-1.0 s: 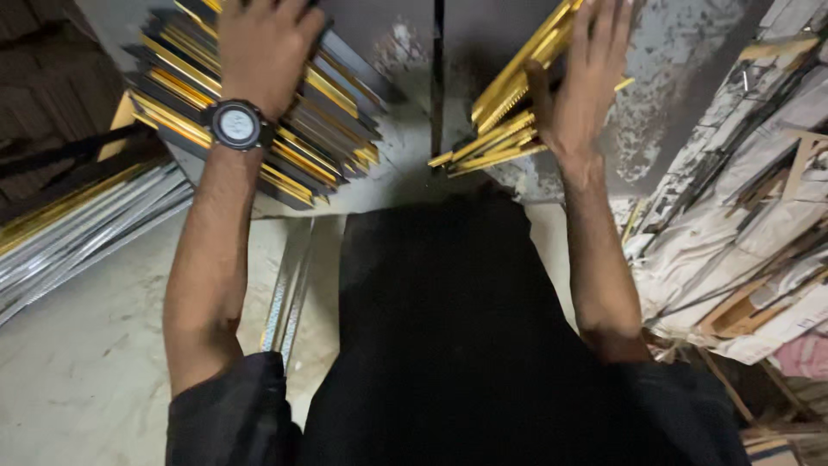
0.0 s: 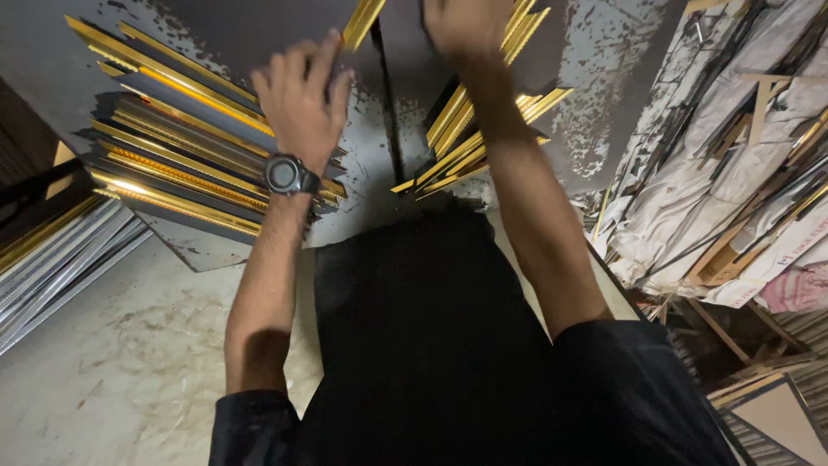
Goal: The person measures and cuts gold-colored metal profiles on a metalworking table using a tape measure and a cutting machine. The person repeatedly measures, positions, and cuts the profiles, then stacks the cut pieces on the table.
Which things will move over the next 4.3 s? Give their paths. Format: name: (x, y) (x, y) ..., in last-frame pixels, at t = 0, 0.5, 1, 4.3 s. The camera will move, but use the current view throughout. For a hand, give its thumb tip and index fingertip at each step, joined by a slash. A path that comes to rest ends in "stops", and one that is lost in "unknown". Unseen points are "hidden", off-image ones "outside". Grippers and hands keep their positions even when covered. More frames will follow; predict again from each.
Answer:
left hand: (344, 69)/(337, 40) (335, 49)/(336, 43) (333, 108)/(338, 99) (296, 117)/(306, 106)

